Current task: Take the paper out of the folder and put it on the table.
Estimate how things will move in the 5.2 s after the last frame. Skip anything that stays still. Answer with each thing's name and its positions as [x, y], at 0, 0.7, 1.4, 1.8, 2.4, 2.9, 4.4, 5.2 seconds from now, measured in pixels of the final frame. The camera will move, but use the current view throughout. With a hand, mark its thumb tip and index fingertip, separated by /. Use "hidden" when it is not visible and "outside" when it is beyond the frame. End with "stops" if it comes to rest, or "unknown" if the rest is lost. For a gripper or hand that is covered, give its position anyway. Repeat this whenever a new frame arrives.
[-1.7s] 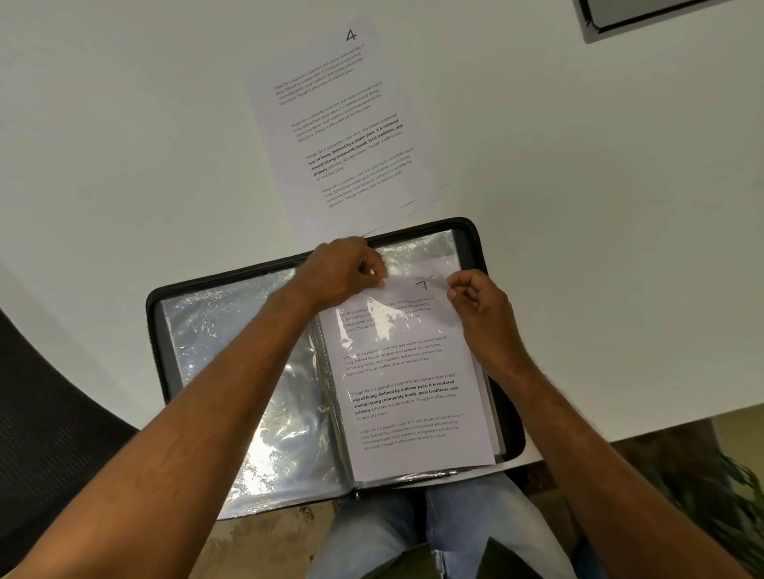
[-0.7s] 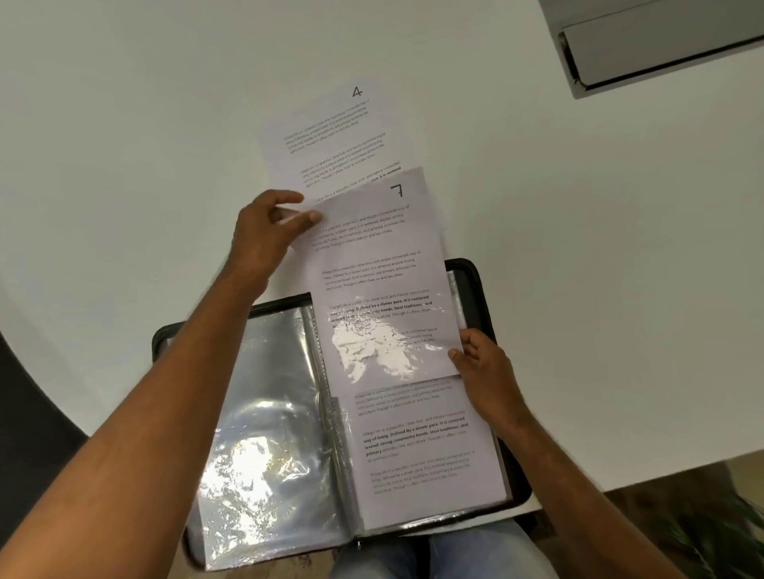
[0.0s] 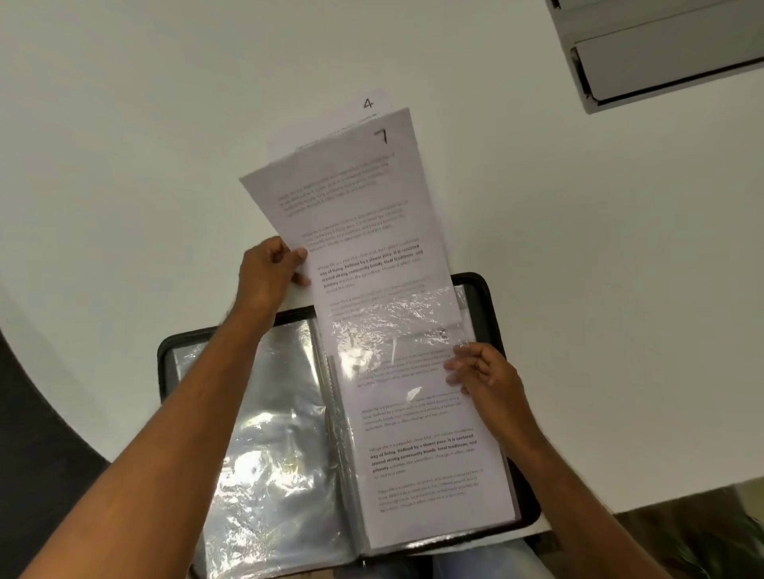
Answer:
printed sheet marked 7: [362, 245] [358, 194] [353, 190] stops
printed sheet marked 6: [424, 436] [424, 436] [424, 436] [424, 436] [424, 436] [424, 436] [424, 436] [414, 397]
clear plastic sleeve: [420, 418] [421, 417] [412, 414] [356, 452] [277, 437] [287, 430] [267, 440] [267, 440]
left hand: [300, 249]/[300, 256] [287, 197]/[281, 185] [311, 377]/[318, 368] [266, 405]/[294, 411] [175, 446]/[226, 442] [213, 459]/[209, 467] [345, 321]/[371, 327] [382, 298]/[382, 301]
right hand: [458, 370]/[456, 354] [456, 364]/[454, 352] [400, 389]/[388, 389] [294, 424]/[282, 418] [217, 456]/[214, 443] [380, 395]/[377, 358] [461, 345]/[466, 325] [471, 345]/[465, 331]

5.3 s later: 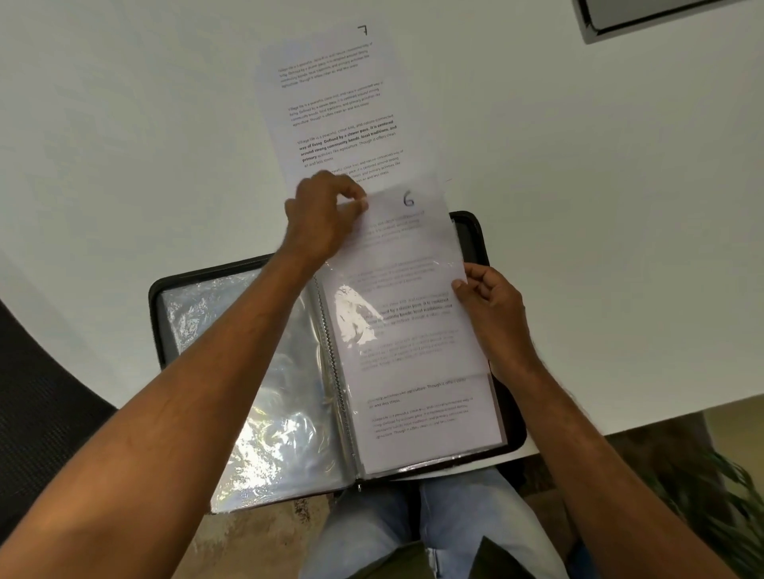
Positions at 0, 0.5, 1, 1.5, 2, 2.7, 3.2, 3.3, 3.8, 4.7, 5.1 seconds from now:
printed sheet marked 6: [398, 290] [384, 244] [388, 248] [358, 151] [354, 137] [350, 129] stops
clear plastic sleeve: [411, 346] [409, 350] [410, 354] [411, 353] [412, 346] [400, 354] [297, 383] [284, 387] [258, 385] [266, 384] [266, 384]
left hand: [365, 200]/[364, 203] [336, 160]/[322, 153] [327, 229]/[329, 224] [293, 127]/[298, 119] [285, 121]/[279, 105] [317, 305]/[326, 297] [261, 332]/[292, 336] [235, 342]/[275, 344] [182, 374]/[213, 391] [287, 373]/[268, 343] [359, 297]/[343, 260]
right hand: [458, 282]/[458, 268] [460, 296]/[459, 285] [462, 296]/[461, 284] [464, 292]/[458, 281] [460, 291]/[458, 281] [395, 309]/[388, 319] [286, 336]/[272, 336] [267, 343]/[252, 344] [228, 362]/[222, 351] [425, 288]/[454, 243] [435, 285]/[430, 268]

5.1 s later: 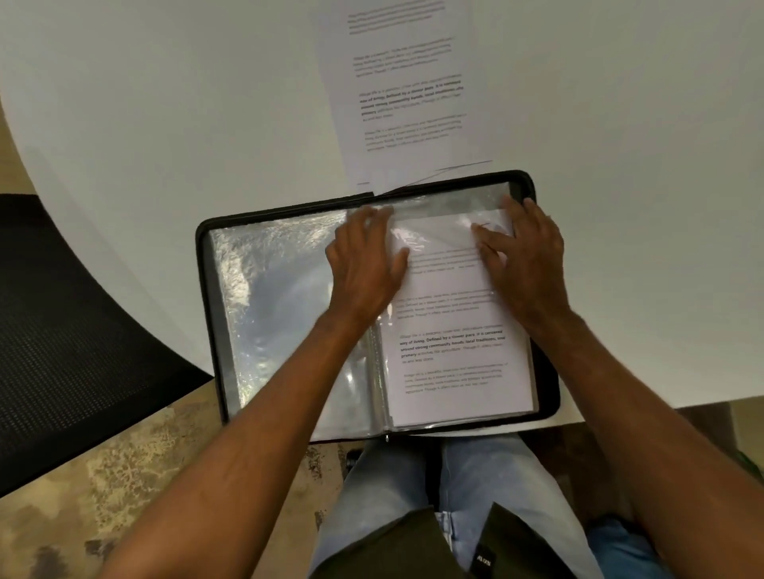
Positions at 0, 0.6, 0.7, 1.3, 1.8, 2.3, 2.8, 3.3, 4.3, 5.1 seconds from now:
printed sheet marked 5: [455, 319] [455, 319] [453, 320] [449, 270] [436, 194] [429, 204] [419, 118] [408, 89] stops
clear plastic sleeve: [455, 309] [452, 310] [453, 311] [451, 308] [447, 313] [446, 312] [446, 316] [448, 314] [408, 319] [295, 334]
left hand: [405, 249]/[391, 211] [401, 212]/[424, 217] [417, 212]/[431, 213] [424, 179]/[423, 181] [398, 80]/[397, 85] [371, 190]/[367, 184] [349, 97]/[349, 99] [343, 69]/[336, 55] [340, 310]/[344, 299] [236, 327]/[269, 341]
right hand: [483, 243]/[479, 227] [513, 250]/[514, 213] [515, 250]/[511, 217] [505, 249]/[514, 222] [506, 257]/[508, 241] [505, 257]/[507, 244] [504, 252]/[506, 238] [500, 250]/[505, 238] [395, 273]/[385, 275] [281, 325]/[274, 315]

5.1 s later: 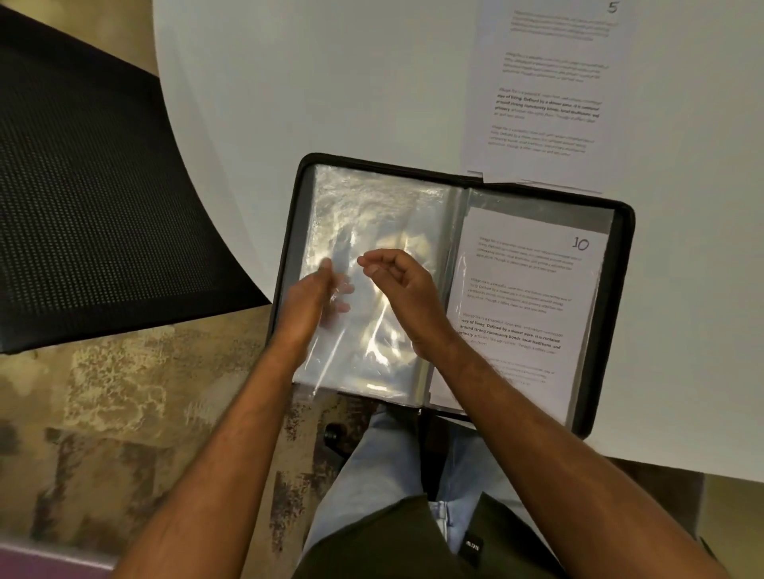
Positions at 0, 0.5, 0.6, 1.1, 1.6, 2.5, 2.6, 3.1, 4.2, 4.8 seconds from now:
printed sheet marked 10: [519, 319] [519, 319] [519, 319] [519, 319] [519, 319] [524, 317] [524, 317] [552, 243] [531, 188] [554, 79]
left hand: [326, 260]/[348, 284] [327, 282]/[325, 285] [331, 285]/[314, 272] [421, 283]/[421, 247] [519, 219]/[525, 197] [533, 213]/[544, 215] [531, 218]/[541, 219] [555, 140]/[557, 144] [492, 161]/[490, 160] [494, 65]/[499, 68]
right hand: [373, 271]/[368, 260] [483, 268]/[487, 247] [516, 270]/[529, 244] [562, 263]/[601, 236] [571, 263]/[573, 244] [602, 286]/[600, 261] [599, 285]/[601, 261] [605, 292]/[611, 272] [595, 298]/[597, 283] [595, 296]/[599, 282]

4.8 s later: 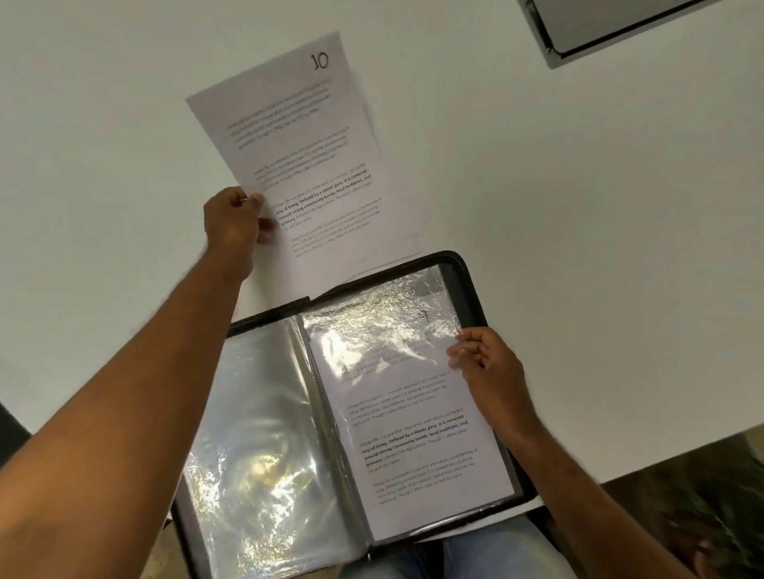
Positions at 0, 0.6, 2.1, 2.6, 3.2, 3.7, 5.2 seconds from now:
printed sheet marked 9: [412, 414] [412, 414] [412, 414] [412, 414] [412, 414] [412, 414] [370, 314]
clear plastic sleeve: [407, 400] [397, 410] [267, 445] stops
left hand: [256, 200]/[261, 201] [281, 329]/[285, 321] [197, 458]/[206, 460] [239, 445]/[199, 427] [345, 324]/[345, 296] [339, 314]/[359, 316] [291, 280]/[281, 276]
right hand: [462, 354]/[459, 339] [417, 348]/[411, 350] [366, 379]/[366, 341] [408, 344]/[432, 297] [417, 346]/[414, 321] [466, 335]/[460, 303] [450, 345]/[450, 327]

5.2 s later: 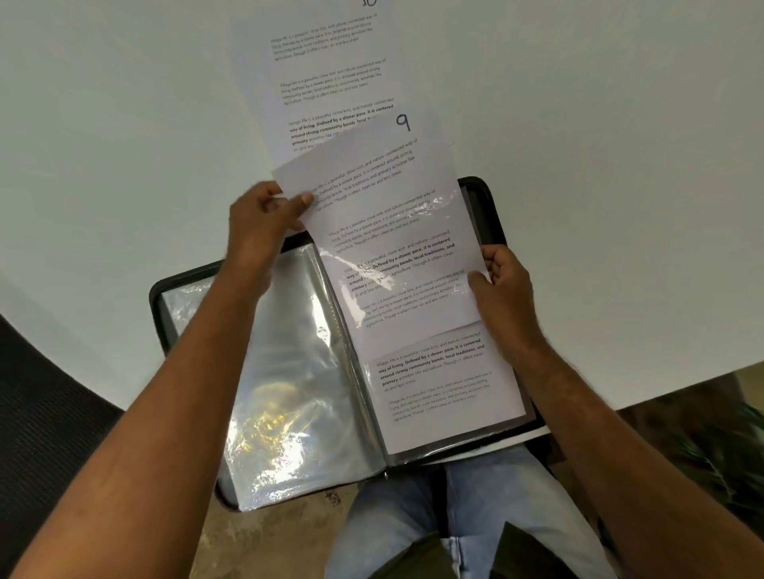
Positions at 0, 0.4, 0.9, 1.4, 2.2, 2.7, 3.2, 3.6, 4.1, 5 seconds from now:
printed sheet marked 9: [392, 239] [380, 208] [347, 104] [344, 105] [344, 112] stops
clear plastic sleeve: [418, 327] [421, 329] [424, 329] [423, 328] [365, 369] [262, 391] [280, 380] [278, 377] [270, 376] [270, 376]
left hand: [310, 199]/[299, 197] [299, 194]/[303, 199] [267, 99]/[270, 105] [267, 118]/[263, 99] [300, 321]/[310, 315] [184, 375]/[250, 368] [220, 396]/[229, 408] [233, 394]/[198, 385] [332, 344]/[314, 313] [357, 234]/[373, 238]
right hand: [473, 272]/[473, 254] [472, 267]/[473, 252] [469, 263]/[470, 252] [466, 261]/[467, 251] [339, 309]/[332, 314] [220, 371]/[224, 360] [258, 377]/[254, 368] [400, 299]/[396, 272] [441, 264]/[461, 218] [474, 247]/[471, 215]

